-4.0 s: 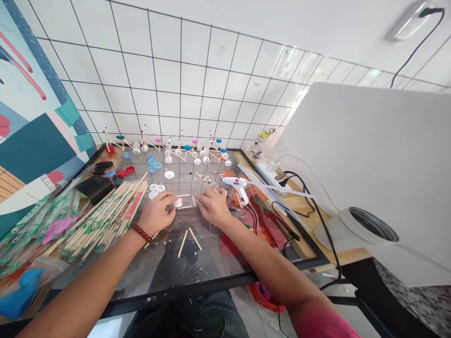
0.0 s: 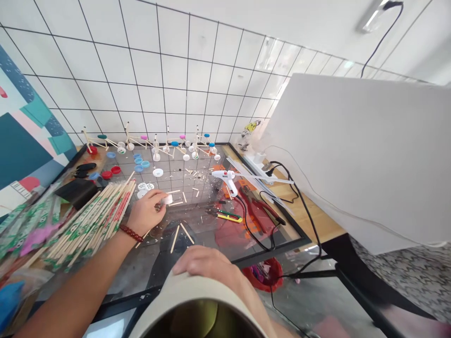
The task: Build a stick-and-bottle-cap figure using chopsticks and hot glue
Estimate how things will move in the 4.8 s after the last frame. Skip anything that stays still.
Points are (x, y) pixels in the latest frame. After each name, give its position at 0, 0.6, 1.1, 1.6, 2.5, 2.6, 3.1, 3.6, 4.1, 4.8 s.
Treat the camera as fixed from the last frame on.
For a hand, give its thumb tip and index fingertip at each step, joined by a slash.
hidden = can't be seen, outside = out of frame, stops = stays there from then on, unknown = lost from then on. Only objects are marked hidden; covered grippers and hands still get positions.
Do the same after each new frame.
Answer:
cream insulated tumbler: hidden (197, 309) (208, 292) (327, 243) (339, 207) (339, 206) (333, 207) stops

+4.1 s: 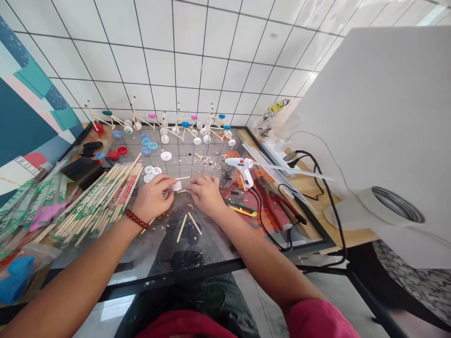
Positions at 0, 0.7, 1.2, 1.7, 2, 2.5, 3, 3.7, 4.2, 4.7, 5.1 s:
right hand: (188, 190)/(185, 191) (190, 190)/(186, 194) (189, 190)/(186, 193) (189, 191)/(184, 192) (194, 190)/(185, 188) (202, 185)/(192, 182) (203, 189)/(194, 180) (198, 194)/(191, 180) stops

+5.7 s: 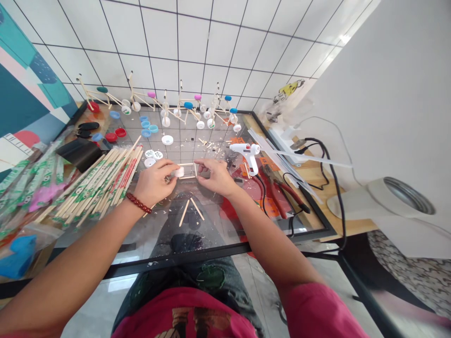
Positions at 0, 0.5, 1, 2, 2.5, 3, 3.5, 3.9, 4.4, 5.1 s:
right hand: (198, 177)/(192, 165) (202, 177)/(197, 165) (209, 165)/(201, 164) (207, 162)/(210, 167) (205, 168)/(199, 176) (185, 185)/(180, 187) (185, 184)/(185, 187) (183, 187)/(193, 191) (193, 172)/(201, 183) (195, 169)/(201, 179)

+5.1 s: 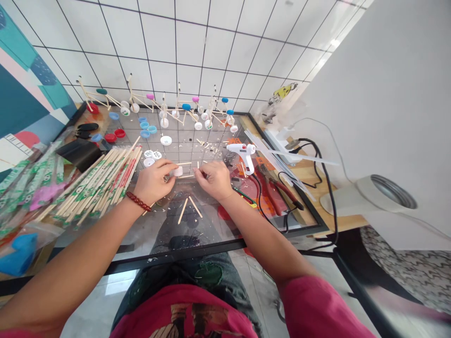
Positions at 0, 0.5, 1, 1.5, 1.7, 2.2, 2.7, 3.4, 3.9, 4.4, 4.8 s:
right hand: (194, 169)/(199, 179) (194, 173)/(191, 168) (194, 174)/(190, 169) (194, 175)/(190, 169) (197, 174)/(190, 168) (199, 173)/(190, 167) (194, 175)/(189, 168) (194, 176)/(189, 169) (195, 176)/(190, 170) (204, 168)/(197, 164) (205, 175)/(195, 159)

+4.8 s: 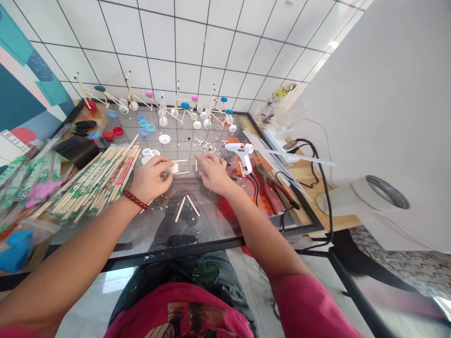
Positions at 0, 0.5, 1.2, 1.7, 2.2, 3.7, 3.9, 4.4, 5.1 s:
right hand: (203, 174)/(194, 157) (197, 172)/(190, 148) (200, 172)/(193, 146) (193, 165)/(191, 165) (191, 165)/(190, 165) (189, 166)/(191, 161) (192, 165)/(193, 160) (195, 166)/(193, 162) (190, 173)/(186, 162)

